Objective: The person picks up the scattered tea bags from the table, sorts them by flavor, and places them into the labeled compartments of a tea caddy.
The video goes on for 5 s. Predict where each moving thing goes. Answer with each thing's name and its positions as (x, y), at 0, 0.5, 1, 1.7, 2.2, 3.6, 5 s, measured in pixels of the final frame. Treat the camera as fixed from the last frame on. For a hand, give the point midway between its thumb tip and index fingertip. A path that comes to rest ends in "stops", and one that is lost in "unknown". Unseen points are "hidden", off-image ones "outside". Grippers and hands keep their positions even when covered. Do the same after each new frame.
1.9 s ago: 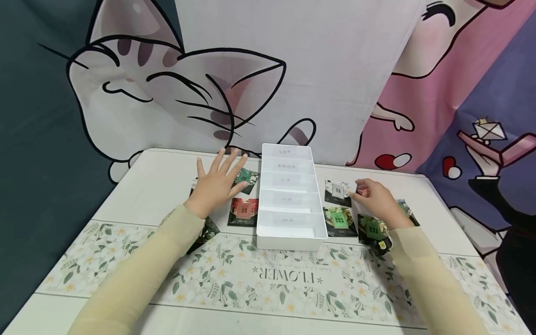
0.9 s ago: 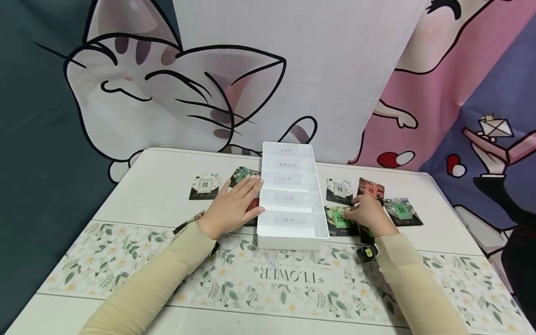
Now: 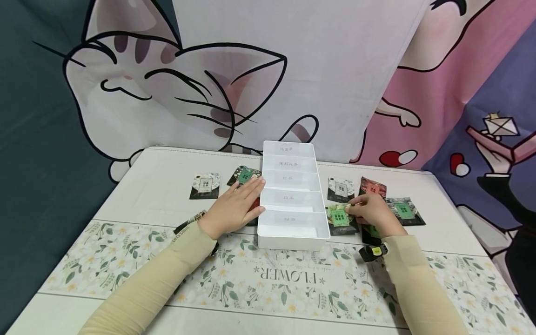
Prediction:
light green tea bag: (340, 220) (339, 208) (336, 188) (336, 164) (334, 148) (303, 145) (296, 150)
right hand: (347, 208) (350, 195) (352, 181) (353, 159) (350, 144) (318, 142) (342, 172)

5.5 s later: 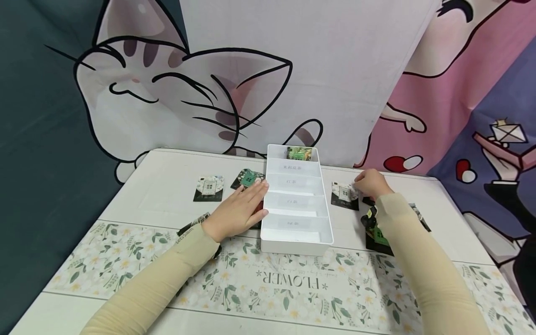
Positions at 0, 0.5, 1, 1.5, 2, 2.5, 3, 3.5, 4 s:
white tea bag: (344, 195) (342, 196) (341, 197) (338, 194) (337, 192) (341, 186) (346, 180) (343, 176) (326, 180)
right hand: (355, 184) (354, 190) (352, 190) (350, 182) (349, 179) (357, 176) (364, 170) (361, 165) (344, 168)

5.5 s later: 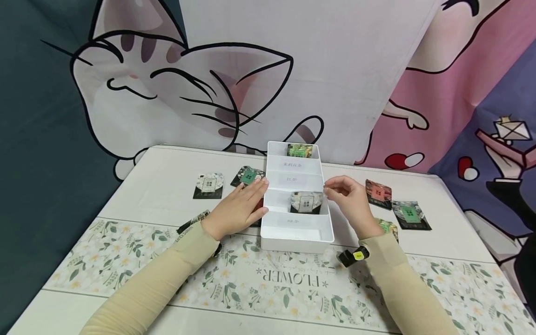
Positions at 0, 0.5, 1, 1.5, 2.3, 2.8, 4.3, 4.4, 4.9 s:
light green tea bag: (387, 229) (387, 229) (387, 229) (387, 229) (387, 229) (383, 236) (373, 235) (372, 234) (366, 226)
right hand: (325, 187) (330, 187) (345, 192) (371, 202) (392, 223) (392, 228) (385, 232) (384, 230) (376, 218)

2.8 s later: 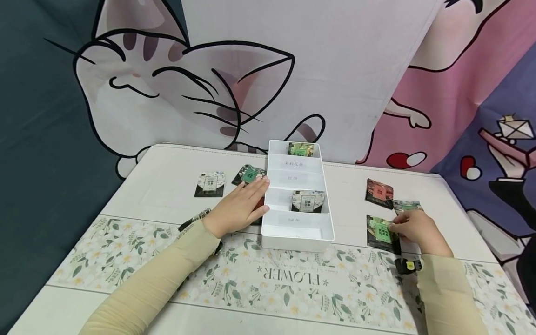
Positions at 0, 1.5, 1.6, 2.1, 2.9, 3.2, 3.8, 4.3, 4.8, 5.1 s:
light green tea bag: (383, 234) (374, 233) (374, 232) (367, 223) (358, 200) (354, 190) (346, 172) (344, 157) (336, 143) (329, 137)
right hand: (394, 227) (386, 231) (386, 229) (378, 217) (372, 199) (370, 190) (362, 171) (359, 157) (350, 144) (343, 138)

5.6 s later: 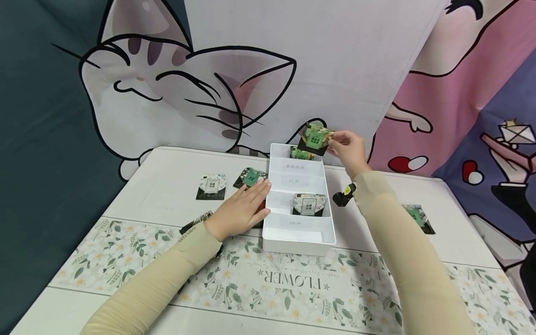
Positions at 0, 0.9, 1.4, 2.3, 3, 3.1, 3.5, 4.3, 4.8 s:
light green tea bag: (315, 139) (305, 153) stops
right hand: (329, 140) (325, 152) (340, 158) (377, 178) (389, 192) (388, 192) (385, 194) (383, 193) (380, 190)

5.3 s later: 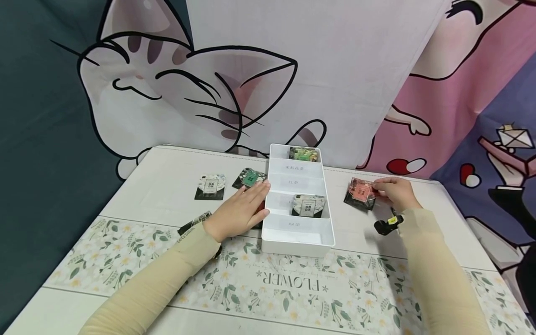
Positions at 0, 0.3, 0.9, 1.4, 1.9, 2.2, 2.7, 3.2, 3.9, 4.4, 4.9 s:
red tea bag: (361, 195) (358, 191) (356, 179) (354, 170) (341, 163) (332, 162) (316, 168) (311, 176) (308, 184) stops
right hand: (374, 185) (372, 182) (374, 172) (372, 163) (360, 156) (351, 154) (333, 158) (326, 167) (325, 173) (333, 176) (362, 180)

